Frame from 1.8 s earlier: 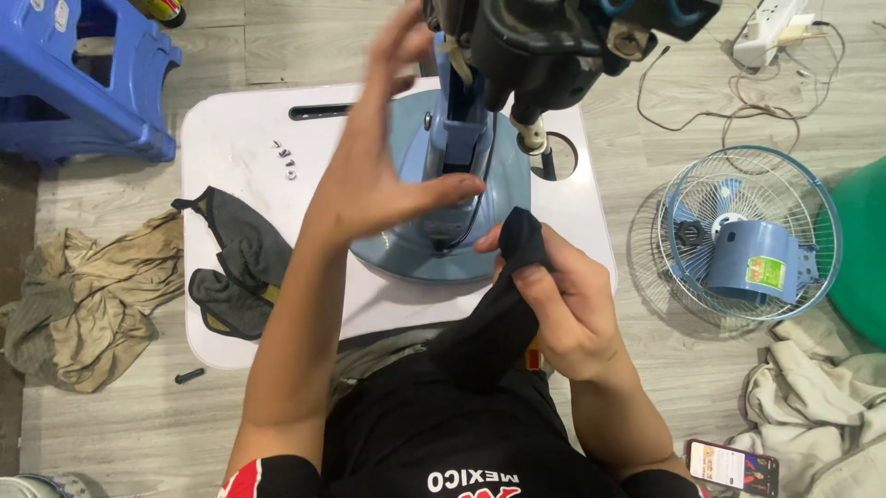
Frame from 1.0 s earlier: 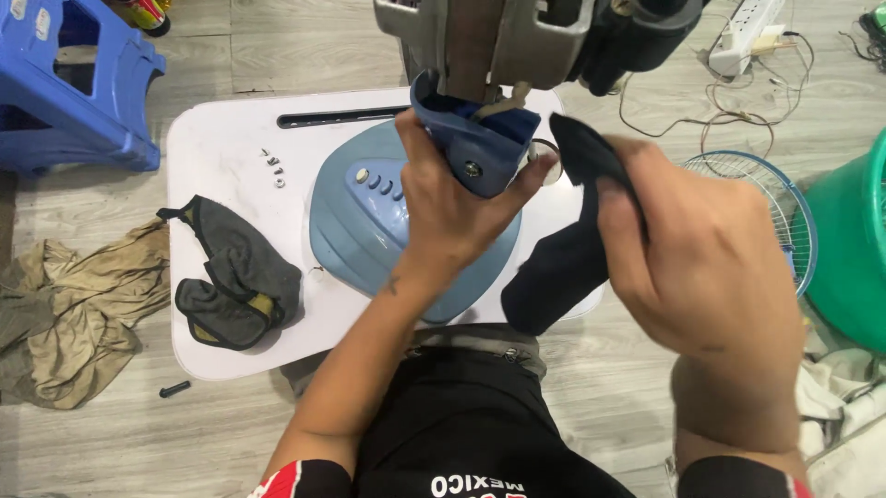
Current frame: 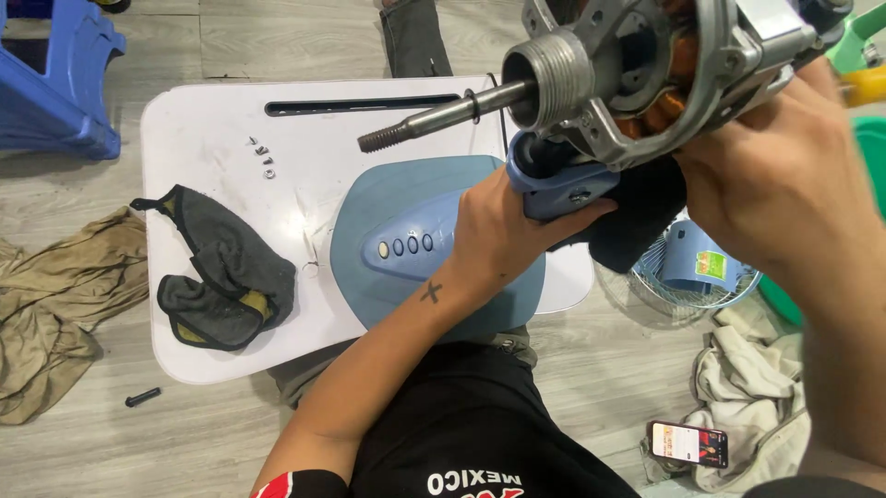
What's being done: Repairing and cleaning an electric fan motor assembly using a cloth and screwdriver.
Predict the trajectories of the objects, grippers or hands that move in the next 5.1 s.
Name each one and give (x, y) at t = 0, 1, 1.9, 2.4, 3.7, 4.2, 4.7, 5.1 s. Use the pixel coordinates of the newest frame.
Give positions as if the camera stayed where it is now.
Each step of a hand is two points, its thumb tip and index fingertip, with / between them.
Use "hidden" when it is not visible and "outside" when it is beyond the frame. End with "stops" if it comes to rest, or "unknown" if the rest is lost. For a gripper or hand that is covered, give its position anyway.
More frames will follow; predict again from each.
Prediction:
blue fan stand with exposed motor: (547, 173) (542, 184) (544, 183) (548, 182) (555, 188) (520, 178) (488, 132) (511, 142)
black cloth: (634, 214) (622, 209) (639, 209) (629, 218) (631, 221) (652, 269) (584, 279) (550, 280)
yellow and red screwdriver: (861, 86) (870, 120) (844, 131) outside outside hidden hidden hidden
left hand: (596, 207)/(555, 165) (587, 215)/(553, 172) (587, 212)/(555, 169) (587, 211)/(555, 169) (590, 222)/(574, 177) (568, 201)/(554, 146) (540, 113)/(512, 104) (501, 160)/(450, 129)
right hand: (676, 138)/(670, 122) (663, 154)/(649, 133) (678, 162)/(667, 133) (672, 151)/(668, 132) (685, 158)/(682, 136) (743, 207)/(721, 185) (619, 228)/(590, 236) (577, 240)/(528, 238)

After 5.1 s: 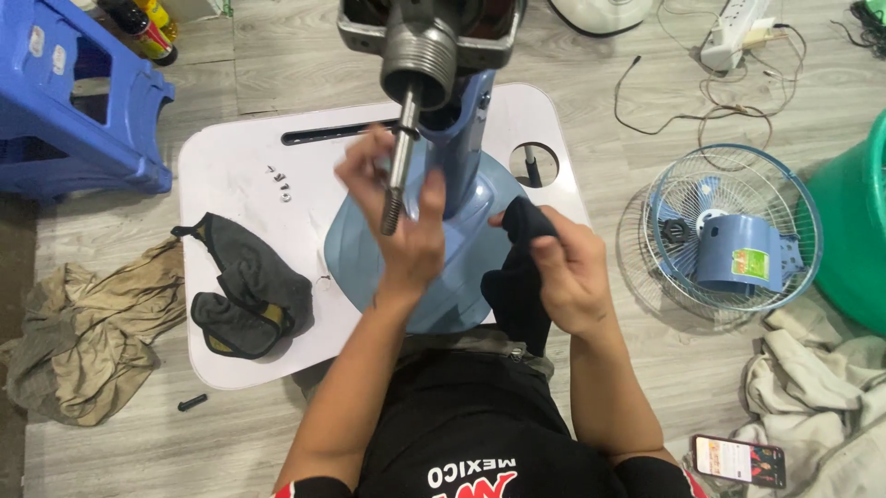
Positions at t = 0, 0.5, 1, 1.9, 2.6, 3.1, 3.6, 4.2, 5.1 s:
blue fan stand with exposed motor: (450, 145) (450, 145) (450, 126) (461, 133) stops
black cloth: (519, 274) (480, 259) (417, 169) (436, 186) (440, 181) (449, 179) (449, 192) (430, 185) (439, 183)
left hand: (459, 163)/(410, 140) (410, 257)/(409, 223) (392, 203)/(366, 199) (407, 211)/(372, 202) (419, 222)/(382, 209) (413, 221)/(401, 213) (396, 218)/(378, 229) (406, 231)/(362, 242) (409, 241)/(364, 238)
right hand: (537, 232)/(499, 235) (482, 249)/(472, 222) (417, 180)/(415, 157) (434, 201)/(422, 172) (440, 193)/(434, 161) (448, 188)/(436, 156) (444, 202)/(426, 165) (428, 196)/(423, 174) (442, 203)/(431, 170)

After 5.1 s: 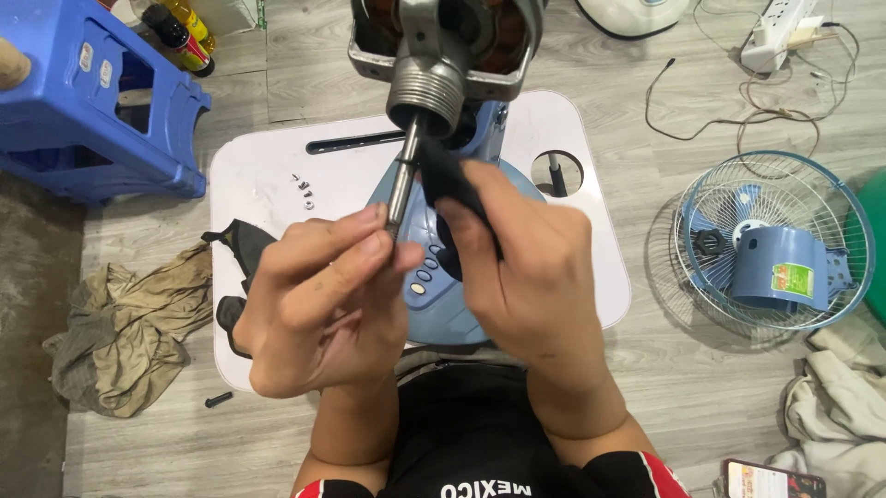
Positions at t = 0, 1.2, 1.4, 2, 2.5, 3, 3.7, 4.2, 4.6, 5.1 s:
black cloth: (446, 187) (432, 237) (431, 249) (433, 245) (419, 230) (432, 208) (454, 220) (439, 218) (438, 222) (448, 251)
left hand: (413, 243)/(368, 239) (394, 234)/(368, 252) (398, 240)/(372, 255) (386, 238)/(365, 250) (415, 242)/(358, 236) (382, 229)/(371, 234) (398, 235)/(382, 236) (405, 228)/(388, 230) (403, 230)/(397, 232) (400, 242)/(367, 274)
right hand: (449, 207)/(439, 174) (429, 250)/(411, 212) (431, 261)/(415, 218) (432, 254)/(422, 212) (425, 241)/(417, 190) (437, 222)/(430, 170) (454, 220)/(448, 167) (439, 222)/(434, 167) (435, 225)/(427, 175) (443, 255)/(426, 200)

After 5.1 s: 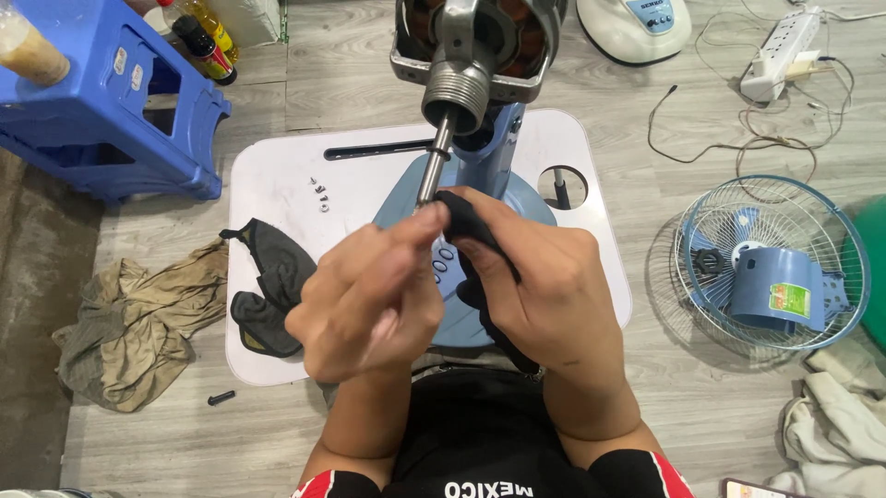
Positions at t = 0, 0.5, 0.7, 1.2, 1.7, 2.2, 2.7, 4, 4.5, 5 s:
blue fan stand with exposed motor: (485, 149) (485, 159) (485, 159) (479, 165) (475, 168) (478, 168) (464, 187) (461, 183) stops
black cloth: (471, 242) (558, 271) (568, 268) (568, 265) (522, 268) (512, 263) (564, 278) (501, 249) stops
left hand: (427, 232)/(403, 256) (399, 218)/(223, 255) (445, 175)/(289, 104) (493, 180)/(504, 152) (505, 172)/(461, 129) (512, 181)/(459, 118) (437, 198)/(428, 145) (437, 198)/(442, 156) (472, 240)/(440, 157) (470, 237)/(438, 159)
right hand: (466, 246)/(454, 194) (572, 206)/(554, 180) (588, 205)/(567, 177) (570, 207)/(549, 188) (513, 224)/(507, 207) (524, 207)/(515, 197) (578, 188)/(568, 175) (493, 235)/(506, 236) (500, 233)/(505, 232) (500, 230)/(505, 232)

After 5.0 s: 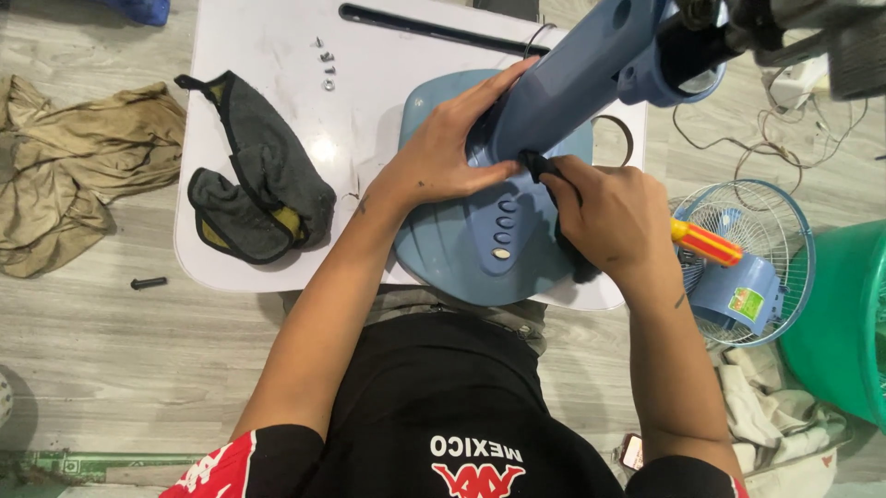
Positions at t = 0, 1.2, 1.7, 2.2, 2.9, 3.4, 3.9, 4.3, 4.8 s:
blue fan stand with exposed motor: (547, 104) (530, 101) (516, 109) (513, 109) (515, 110) (513, 109) (514, 110) stops
black cloth: (551, 205) (559, 293) (537, 260) (542, 265) (534, 261) (509, 245) (492, 231) (578, 300) (553, 270)
yellow and red screwdriver: (699, 239) (660, 399) (649, 346) (666, 353) (667, 368) (627, 365) (614, 349) (694, 390) (664, 326)
left hand: (514, 173)/(531, 65) (561, 124)/(544, 12) (568, 114)/(524, 18) (563, 114)/(521, 20) (565, 116)/(520, 20) (562, 115)/(516, 19) (562, 116)/(517, 18) (547, 128)/(527, 28) (544, 147)/(543, 36)
right hand: (557, 176)/(557, 179) (565, 295)/(576, 273) (553, 283)/(542, 254) (560, 282)/(548, 259) (551, 279)/(549, 259) (527, 270)/(519, 241) (512, 261)/(503, 226) (593, 300)/(586, 275) (568, 246)/(554, 205)

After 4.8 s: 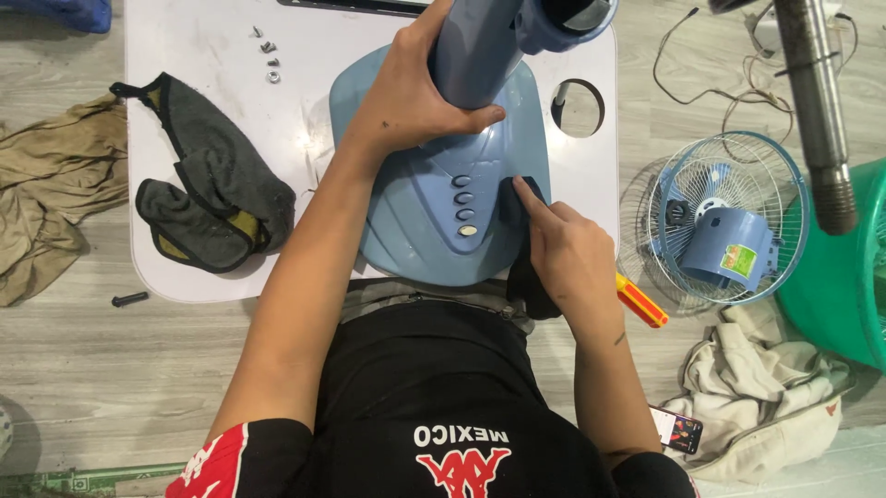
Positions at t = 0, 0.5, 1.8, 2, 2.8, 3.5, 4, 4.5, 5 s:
blue fan stand with exposed motor: (464, 90) (465, 89) (463, 86) (464, 84) (464, 82) (465, 75) (465, 72) stops
black cloth: (523, 249) (515, 242) (495, 274) (531, 262) (536, 251) (449, 259) (431, 265) (413, 235) (414, 253)
yellow and red screwdriver: (637, 297) (624, 331) (619, 345) (630, 347) (628, 339) (569, 349) (574, 335) (560, 315) (564, 320)
left hand: (501, 120)/outside (503, 117)/outside (501, 110)/outside (501, 111)/outside (501, 111)/outside (519, 78)/outside (519, 87)/outside (512, 105)/outside (510, 103)/outside
right hand: (537, 223)/(519, 181) (524, 252)/(505, 201) (511, 278)/(492, 234) (548, 245)/(538, 204) (554, 226)/(547, 184) (472, 281)/(455, 229) (465, 288)/(435, 229) (445, 261)/(410, 203) (450, 273)/(407, 221)

